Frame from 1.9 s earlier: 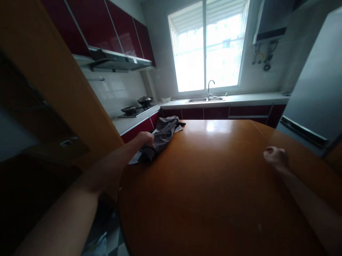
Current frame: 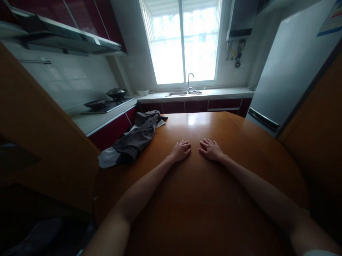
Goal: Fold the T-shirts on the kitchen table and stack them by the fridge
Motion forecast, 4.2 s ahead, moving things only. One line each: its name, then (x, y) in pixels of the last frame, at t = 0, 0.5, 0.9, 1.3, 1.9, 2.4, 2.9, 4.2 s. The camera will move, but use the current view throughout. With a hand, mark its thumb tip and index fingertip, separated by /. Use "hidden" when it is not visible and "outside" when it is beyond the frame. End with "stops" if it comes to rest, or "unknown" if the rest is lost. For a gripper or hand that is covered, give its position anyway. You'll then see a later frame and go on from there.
dark gray T-shirt with lettering: (140, 137) (140, 137) (141, 133) (149, 130) (174, 139) (174, 139) (186, 135) (193, 136)
left hand: (190, 150)/(192, 146) (162, 136)/(160, 128) (145, 136)/(141, 134) (161, 134)/(160, 134) (183, 139)/(185, 137) (178, 140)/(176, 134) (182, 144)/(187, 141) (202, 162)/(205, 163)
right hand: (199, 149)/(200, 142) (199, 149)/(201, 142) (199, 149)/(201, 143) (199, 149)/(201, 142) (202, 146)/(201, 142) (184, 175)/(180, 164) (223, 135)/(222, 144) (226, 137)/(226, 133)

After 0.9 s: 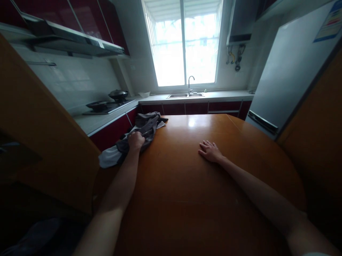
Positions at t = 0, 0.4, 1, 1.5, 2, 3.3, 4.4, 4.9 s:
dark gray T-shirt with lettering: (142, 134) (149, 131) (173, 140) (173, 140) (186, 136) (193, 137) (193, 137) (193, 142)
left hand: (145, 137)/(142, 135) (161, 135)/(160, 135) (183, 140)/(185, 139) (178, 141)/(176, 135) (182, 145)/(186, 142) (201, 163)/(204, 164) (194, 157)/(205, 159) (174, 140)/(178, 138)
right hand: (198, 151)/(200, 144) (198, 150)/(200, 144) (201, 147)/(200, 143) (183, 175)/(179, 165) (222, 137)/(221, 145) (225, 139)/(225, 135) (206, 141)/(205, 137) (208, 145)/(205, 140)

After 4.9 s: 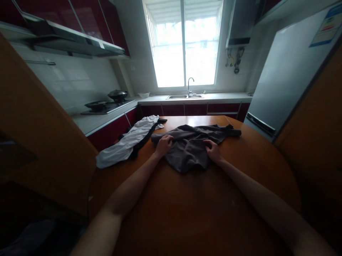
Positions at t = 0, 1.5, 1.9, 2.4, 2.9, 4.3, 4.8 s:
dark gray T-shirt with lettering: (191, 144) (211, 150) (208, 150) (211, 150) (221, 149) (218, 147) (222, 146)
left hand: (172, 141)/(176, 139) (174, 143)/(170, 144) (161, 138)/(161, 138) (179, 133)/(178, 127) (211, 166)/(218, 164) (186, 146)/(182, 139) (200, 157)/(201, 148)
right hand: (206, 147)/(203, 142) (226, 148)/(225, 145) (216, 158)/(214, 149) (212, 151)/(209, 148) (223, 148)/(223, 138) (248, 143)/(250, 137) (250, 144)/(252, 140)

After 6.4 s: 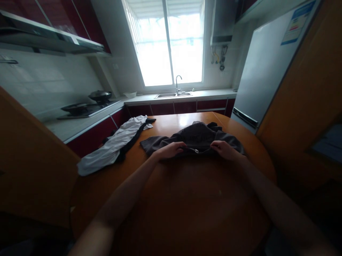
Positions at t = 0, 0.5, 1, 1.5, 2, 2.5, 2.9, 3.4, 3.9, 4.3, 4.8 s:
dark gray T-shirt with lettering: (194, 139) (196, 154) (198, 154) (197, 154) (194, 149) (190, 166) (191, 165) (189, 150) (187, 151) (188, 163) (187, 162)
left hand: (183, 151)/(187, 150) (178, 144)/(179, 142) (175, 146)/(175, 142) (175, 146)/(176, 141) (162, 137)/(165, 132) (158, 162)/(154, 164) (182, 151)/(184, 148) (177, 129)/(178, 121) (164, 141)/(166, 136) (161, 146)/(162, 146) (185, 131)/(183, 130)
right hand: (211, 147)/(210, 150) (213, 147)/(213, 141) (233, 137)/(233, 135) (225, 134)/(222, 132) (221, 138)/(217, 134) (209, 148)/(215, 154) (191, 135)/(192, 136) (201, 123)/(203, 118) (207, 137)/(205, 134) (205, 145)/(208, 146) (187, 130)/(189, 132)

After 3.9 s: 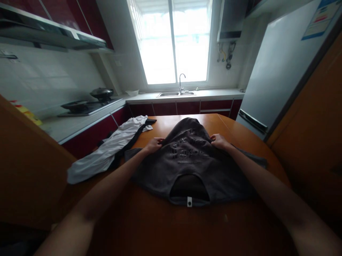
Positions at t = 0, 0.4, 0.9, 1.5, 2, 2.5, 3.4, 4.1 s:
dark gray T-shirt with lettering: (189, 158) (190, 174) (188, 171) (189, 165) stops
left hand: (164, 146)/(166, 141) (160, 153)/(161, 152) (187, 136)/(186, 134) (167, 120)/(169, 115) (165, 131)/(166, 128) (163, 133)/(167, 129) (169, 128)/(167, 126) (175, 130)/(173, 126)
right hand: (212, 144)/(209, 140) (209, 153)/(213, 155) (190, 135)/(192, 138) (208, 116)/(211, 113) unknown

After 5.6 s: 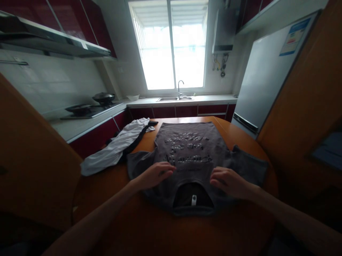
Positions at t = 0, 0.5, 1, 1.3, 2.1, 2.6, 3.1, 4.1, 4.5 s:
left hand: (173, 174)/(178, 171) (168, 161)/(170, 155) (137, 158)/(132, 154) (134, 159)/(135, 156) (146, 202)/(154, 185) (136, 155)/(139, 153) (134, 160)/(137, 159) (146, 154)/(147, 147) (152, 155)/(149, 149)
right hand: (210, 181)/(211, 184) (192, 168)/(193, 159) (193, 169)/(194, 160) (194, 169)/(194, 160) (191, 174)/(187, 166) (189, 178)/(185, 169) unknown

